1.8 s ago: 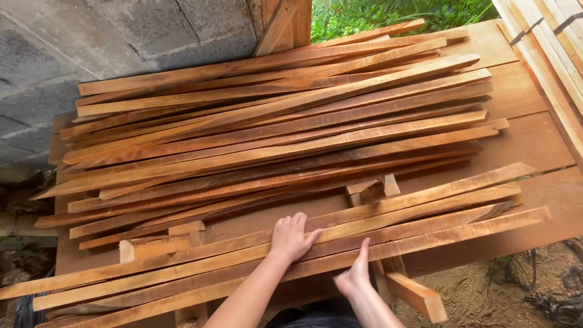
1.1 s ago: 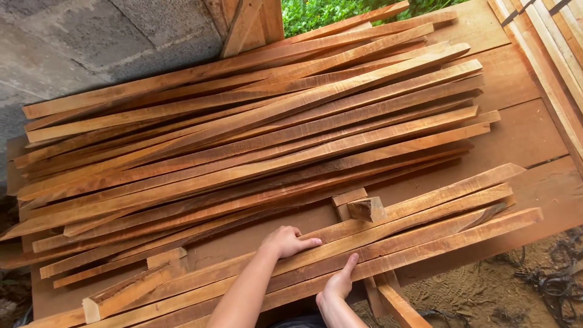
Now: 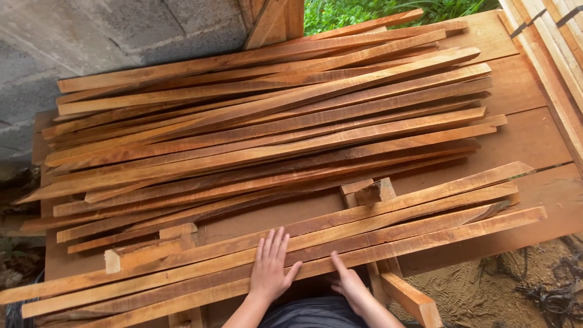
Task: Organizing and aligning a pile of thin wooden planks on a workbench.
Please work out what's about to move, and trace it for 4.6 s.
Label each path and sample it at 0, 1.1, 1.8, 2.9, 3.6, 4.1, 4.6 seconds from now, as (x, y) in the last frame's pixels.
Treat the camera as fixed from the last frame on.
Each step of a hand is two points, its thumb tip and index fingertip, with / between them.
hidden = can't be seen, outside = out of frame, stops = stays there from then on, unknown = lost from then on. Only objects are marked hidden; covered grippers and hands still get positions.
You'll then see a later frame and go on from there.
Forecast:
long wooden plank with pointed tip: (260, 240) (264, 237) (226, 251) (219, 249) (246, 241) (255, 227) (247, 221)
long pale wooden plank: (269, 251) (283, 241) (256, 254) (256, 251) (267, 237) stops
dark brown plank with bark tip: (278, 261) (290, 252) (261, 267) (263, 264) (269, 249) stops
long tan square-ended plank: (287, 273) (302, 261) (279, 276) (272, 275) (273, 261) stops
left hand: (301, 263)/(285, 233) (228, 291)/(243, 300) (185, 295)/(210, 283) (180, 289)/(207, 281) (189, 294)/(223, 286) (323, 264)/(301, 240) (348, 263)/(315, 223)
right hand: (341, 254)/(333, 263) (213, 261)/(235, 239) (171, 267)/(205, 247) (169, 276)/(196, 243) (267, 273)/(278, 236) (312, 257)/(308, 222) (413, 242)/(429, 198)

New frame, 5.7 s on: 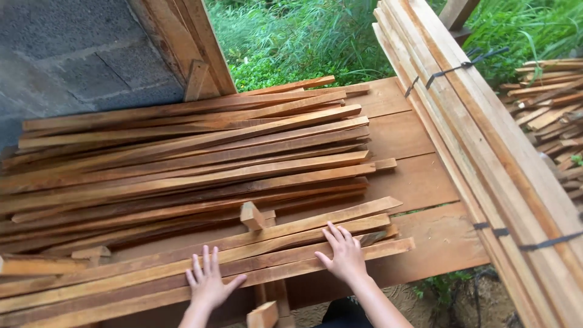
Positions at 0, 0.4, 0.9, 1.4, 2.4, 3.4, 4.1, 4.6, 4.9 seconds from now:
long wooden plank with pointed tip: (187, 253) (187, 253) (187, 253) (243, 242) (236, 236) (232, 243) stops
dark brown plank with bark tip: (187, 280) (187, 280) (187, 280) (187, 280) (187, 280) (212, 280) (209, 275) (226, 272) (226, 272)
long tan square-ended plank: (191, 292) (191, 292) (191, 292) (191, 292) (191, 292) (191, 292) (191, 292) (242, 281) (236, 283)
left hand: (245, 278)/(214, 247) (300, 259)/(271, 232) (342, 274)/(310, 222) (330, 279)/(311, 234) (340, 276)/(313, 232) (341, 275)/(313, 231) (340, 273)/(317, 231) stops
right hand: (317, 255)/(325, 229) (396, 230)/(409, 210) (400, 213)/(405, 201) (391, 209)/(395, 203) (385, 220)/(386, 211) (385, 237)/(390, 234) (369, 239)/(370, 235) (409, 244)/(411, 240) (386, 249)/(388, 246)

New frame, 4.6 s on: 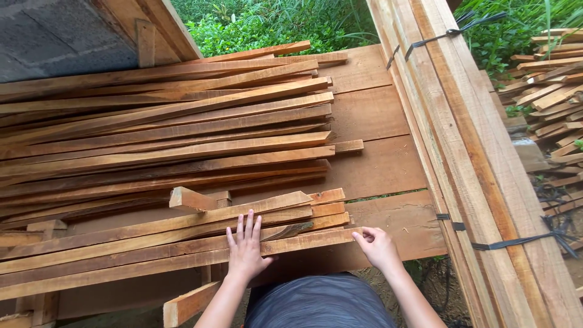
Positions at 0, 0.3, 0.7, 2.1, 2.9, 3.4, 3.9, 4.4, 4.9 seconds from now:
long wooden plank with pointed tip: (146, 229) (146, 229) (146, 229) (146, 229) (146, 229) (146, 229) (139, 221) (139, 196) (143, 188)
long tan square-ended plank: (169, 263) (165, 264) (166, 265) (138, 273) stops
orange wooden plank with knot: (325, 197) (325, 197) (325, 197) (325, 197) (325, 197) (314, 198) (281, 195) (284, 193) (282, 187)
left hand: (272, 261)/(257, 216) (274, 260)/(258, 215) (272, 258)/(257, 216) (273, 260)/(259, 218) (277, 258)/(257, 216) (277, 248)/(248, 214) (265, 190)/(258, 203) (274, 207)/(259, 202) (270, 207)/(257, 198)
right hand: (354, 234)/(361, 229) (329, 238)/(335, 234) (304, 245)/(308, 240) (346, 211)/(353, 204) (313, 220)/(315, 213) (327, 205)/(335, 195) (291, 193)/(297, 188) (270, 205)/(276, 211) (271, 204)/(283, 215)

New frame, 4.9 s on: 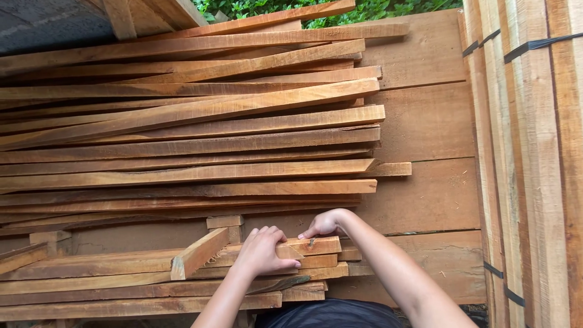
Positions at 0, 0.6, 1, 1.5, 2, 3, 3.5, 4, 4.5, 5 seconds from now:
long wooden plank with pointed tip: (146, 263) (144, 262) (152, 267) (149, 278) (148, 273) (175, 271) (167, 282) (155, 282) (152, 279) (158, 276)
orange wooden plank with knot: (315, 246) (320, 244) (319, 250) (307, 256) (305, 253) (354, 250) (342, 260) (335, 250) (340, 253) (340, 244)
left hand: (299, 268)/(282, 243) (299, 268)/(287, 240) (301, 273)/(287, 241) (306, 279)/(291, 247) (303, 272)/(288, 243) (347, 258)/(330, 238) (337, 269)/(325, 245) (336, 266)/(323, 242) (336, 278)/(324, 240) (335, 280)/(325, 240)
right hand: (298, 239)/(309, 243) (303, 236)/(315, 238) (342, 235)/(344, 234) (324, 241)/(323, 235) (325, 246)/(306, 236) (366, 241)/(366, 232) (347, 236)/(342, 230) (343, 240)/(344, 241) (346, 237)/(348, 243) (356, 213)/(350, 225)

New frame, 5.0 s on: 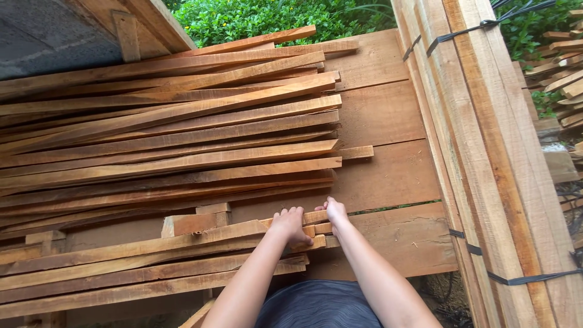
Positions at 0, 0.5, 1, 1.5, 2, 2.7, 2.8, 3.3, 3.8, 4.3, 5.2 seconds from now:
long tan square-ended plank: (146, 290) (146, 290) (146, 290) (146, 290) (146, 290) (146, 290) (146, 290) (146, 290) (154, 294) (159, 291) (159, 291)
left hand: (310, 246)/(300, 215) (306, 255)/(303, 214) (311, 258)/(307, 213) (314, 257)/(307, 212) (314, 257)/(306, 210) (313, 257)/(307, 213) (312, 252)/(308, 215) (311, 251)/(307, 216) (318, 255)/(305, 215) (318, 263)/(307, 214) (319, 260)/(310, 215)
right hand: (329, 196)/(324, 206) (354, 206)/(342, 217) (350, 208)/(332, 221) (349, 208)/(330, 221) (341, 208)/(325, 220) (349, 211)/(331, 218) (359, 220)/(333, 222) (310, 250)/(301, 252) (310, 253)/(303, 254) (358, 239)/(355, 240) (341, 210)/(329, 215)

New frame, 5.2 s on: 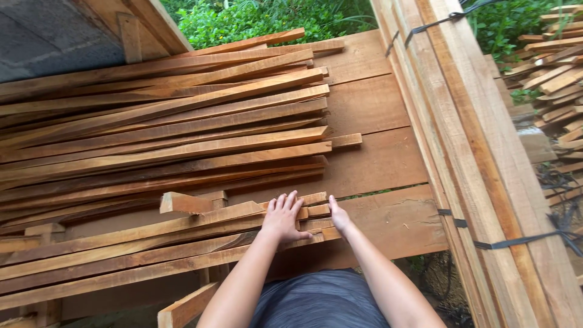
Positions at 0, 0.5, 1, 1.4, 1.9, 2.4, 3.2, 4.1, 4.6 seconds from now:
orange wooden plank with knot: (312, 200) (312, 200) (312, 200) (312, 200) (312, 200) (309, 201) (309, 202) (309, 202) (281, 207)
left hand: (310, 239)/(301, 197) (312, 241)/(298, 196) (310, 229)/(295, 195) (308, 227)/(295, 195) (307, 224)/(297, 196) (305, 225)/(296, 196) (306, 225)/(295, 194) (266, 247)/(242, 205) (274, 216)/(263, 197)
right hand: (332, 196)/(321, 204) (332, 197)/(314, 207) (341, 193)/(324, 201) (345, 187)/(323, 196) (355, 188)/(332, 194) (330, 179)/(308, 190) (328, 198)/(318, 209) (278, 257)/(266, 203) (284, 211)/(288, 194)

